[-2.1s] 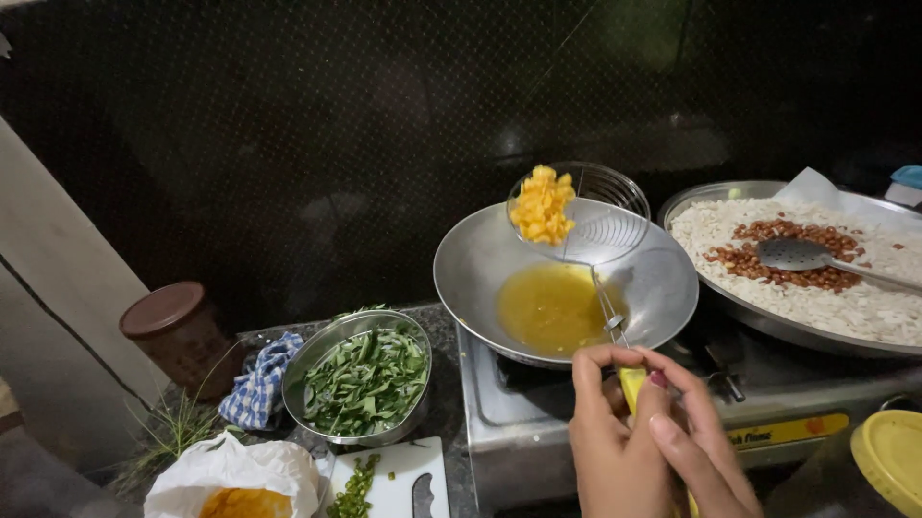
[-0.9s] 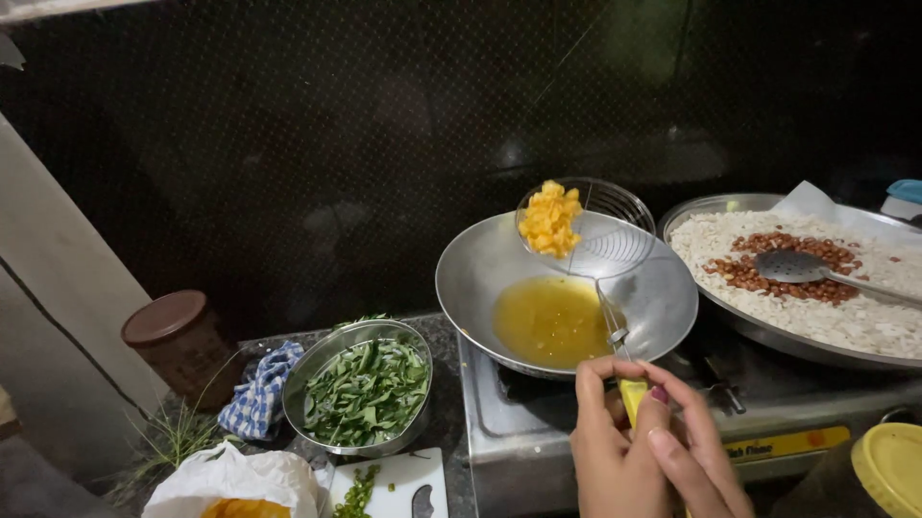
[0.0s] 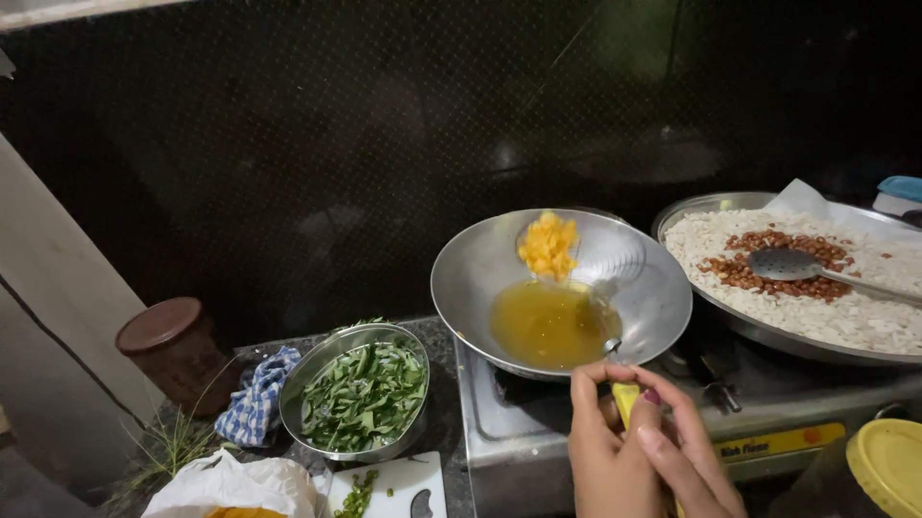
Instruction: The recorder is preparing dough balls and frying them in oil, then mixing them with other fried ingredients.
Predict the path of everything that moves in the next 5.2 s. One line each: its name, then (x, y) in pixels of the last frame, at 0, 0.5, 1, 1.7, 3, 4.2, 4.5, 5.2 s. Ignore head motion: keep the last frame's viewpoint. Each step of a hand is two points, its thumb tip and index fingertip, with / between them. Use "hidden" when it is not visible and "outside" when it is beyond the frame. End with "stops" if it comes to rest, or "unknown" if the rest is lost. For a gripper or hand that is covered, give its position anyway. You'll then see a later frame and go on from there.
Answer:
right hand: (653, 431)/(637, 375) (652, 439)/(640, 386) (656, 443)/(642, 380) (657, 444)/(643, 382) (662, 451)/(650, 382) (660, 443)/(650, 383) (669, 436)/(658, 378) (658, 414)/(643, 388)

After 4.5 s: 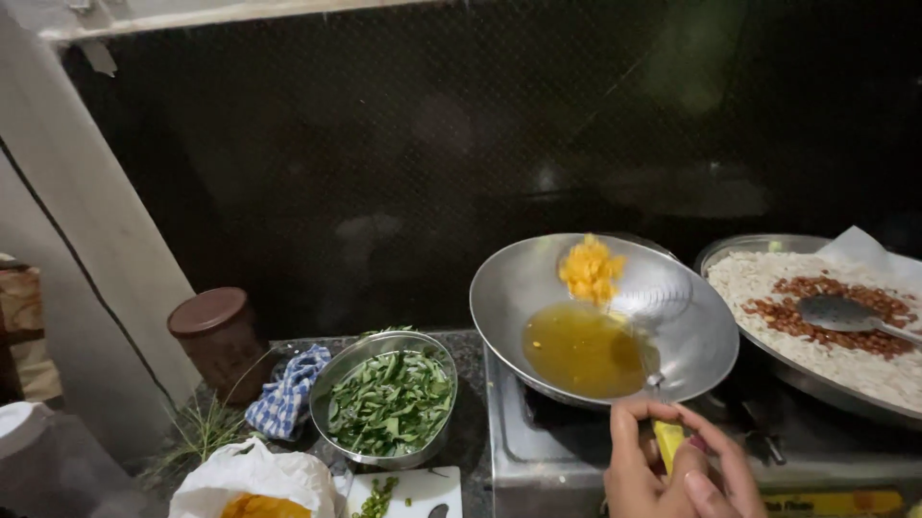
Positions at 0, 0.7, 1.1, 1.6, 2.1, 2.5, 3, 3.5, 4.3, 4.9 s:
wire skimmer with yellow handle: (632, 312) (631, 316) (635, 322) (639, 306) (640, 306) (639, 314) (640, 315) (637, 298) (636, 331) (638, 306)
left hand: (686, 443)/(665, 418) (681, 449)/(659, 426) (687, 452)/(662, 427) (699, 454)/(673, 429) stops
right hand: (701, 479)/(690, 417) (689, 454)/(674, 425) (696, 486)/(686, 424) (702, 497)/(692, 426) stops

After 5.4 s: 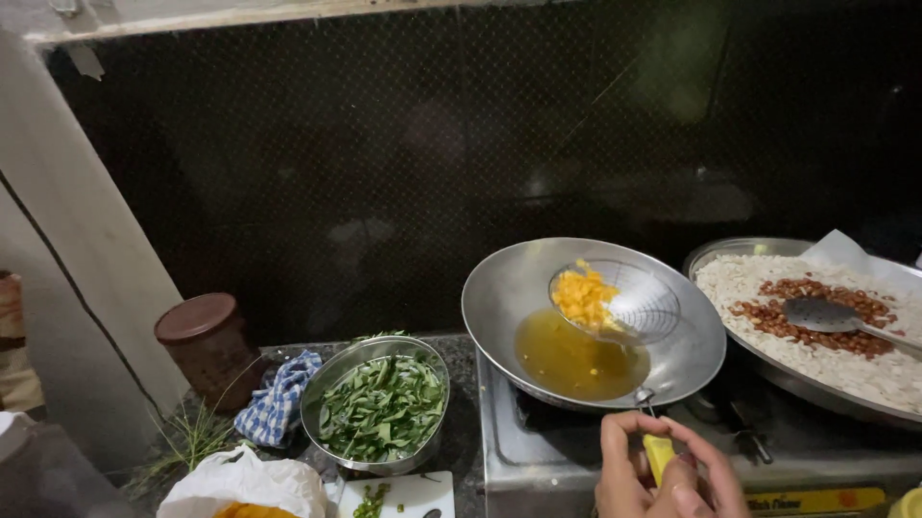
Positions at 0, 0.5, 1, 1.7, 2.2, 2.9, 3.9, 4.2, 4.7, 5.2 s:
wire skimmer with yellow handle: (621, 332) (623, 313) (620, 325) (619, 330) (614, 321) (613, 303) (657, 316) (639, 313) (635, 316) (653, 302)
left hand: (676, 457)/(652, 429) (676, 457)/(651, 430) (671, 456)/(649, 429) (671, 457)/(649, 431) (659, 465)/(639, 444) (667, 434)/(649, 421) (719, 434)/(695, 412) (716, 439)/(688, 415) (710, 441)/(687, 419) (727, 441)/(702, 417)
right hand: (693, 480)/(676, 427) (689, 479)/(677, 429) (687, 478)/(675, 427) (675, 474)/(659, 427) (661, 461)/(643, 444) (664, 437)/(664, 426) (698, 405)/(725, 401) (713, 428)/(702, 410) (701, 437)/(685, 417) (716, 426)/(711, 409)

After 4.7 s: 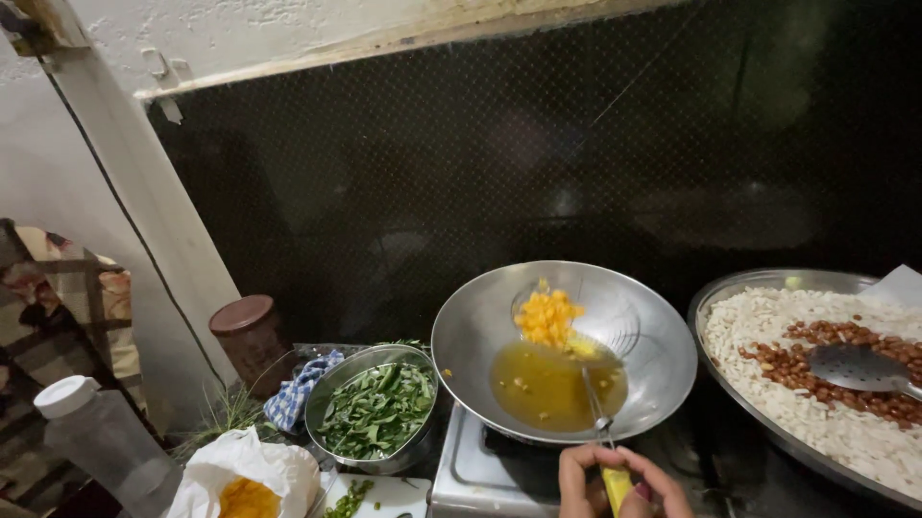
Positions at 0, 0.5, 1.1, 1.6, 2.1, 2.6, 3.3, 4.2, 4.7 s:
wire skimmer with yellow handle: (581, 353) (585, 341) (572, 369) (573, 368) (575, 371) (575, 378) stops
left hand: (628, 489)/(608, 464) (632, 491)/(612, 464) (597, 472)/(605, 477) (600, 471)/(602, 480) (613, 485)/(604, 483) outside/(606, 488) outside/(621, 489) outside/(619, 497) outside/(620, 502)
right hand: (629, 484)/(619, 462) (627, 474)/(628, 457) (612, 491)/(620, 482) (611, 492)/(612, 488) (632, 508)/(624, 488) outside/(621, 493) outside/(624, 485) stops

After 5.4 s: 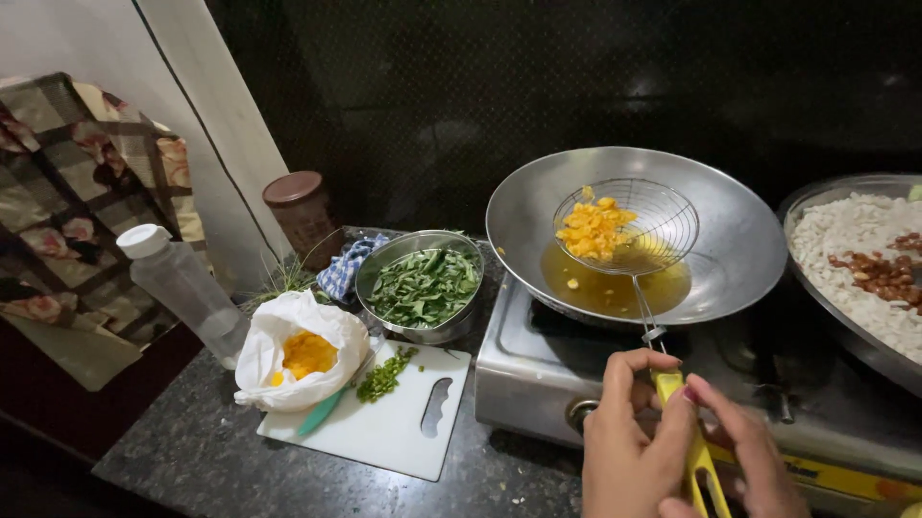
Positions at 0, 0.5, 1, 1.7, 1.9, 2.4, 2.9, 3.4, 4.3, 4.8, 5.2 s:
wire skimmer with yellow handle: (631, 259) (625, 259) (617, 264) (648, 265) (658, 254) (688, 267) (700, 269) (681, 295) (701, 284) (812, 232) (858, 219)
left hand: (684, 392)/(665, 363) (681, 388)/(669, 366) (681, 389)/(677, 367) (662, 379)/(679, 356) (646, 373)/(663, 351) (537, 294)/(516, 255) (512, 266)/(500, 246) (518, 281)/(507, 253) (572, 269)/(535, 228) (655, 239)/(607, 198) (669, 231)/(617, 188)
right hand: (678, 486)/(708, 382) (670, 475)/(701, 405) (689, 445)/(715, 409) (768, 421)/(756, 385) (782, 422)/(771, 386) (843, 429)/(828, 395) (858, 436)/(839, 399) (848, 440)/(827, 404) (887, 449)/(863, 413) outside outside

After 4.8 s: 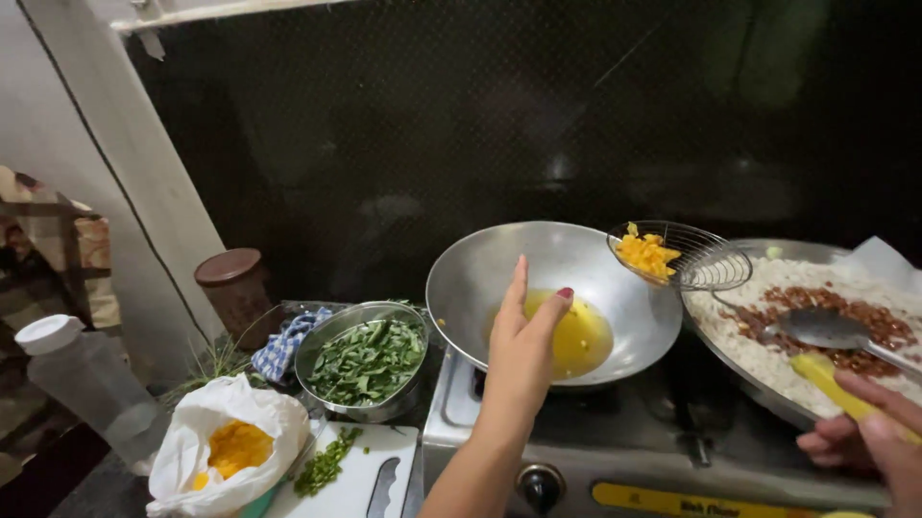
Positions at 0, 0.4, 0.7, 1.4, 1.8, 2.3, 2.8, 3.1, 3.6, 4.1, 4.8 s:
wire skimmer with yellow handle: (697, 276) (725, 265) (731, 257) (614, 251) (599, 235) (602, 232) (599, 239) (593, 246) stops
left hand: (563, 296)/(524, 259) (571, 289)/(531, 251) (569, 291)/(532, 251) (545, 268)/(509, 233) (534, 265)/(505, 233) (540, 274)/(508, 245) (545, 281)/(515, 251) (545, 283)/(515, 256) (540, 289)/(513, 264) (542, 290)/(514, 266) (519, 279)/(505, 264)
right hand: (878, 421)/(846, 389) outside/(903, 367) outside (833, 298)/(783, 286) (747, 295)/(708, 283) (751, 297)/(715, 285) (761, 296)/(722, 286) stops

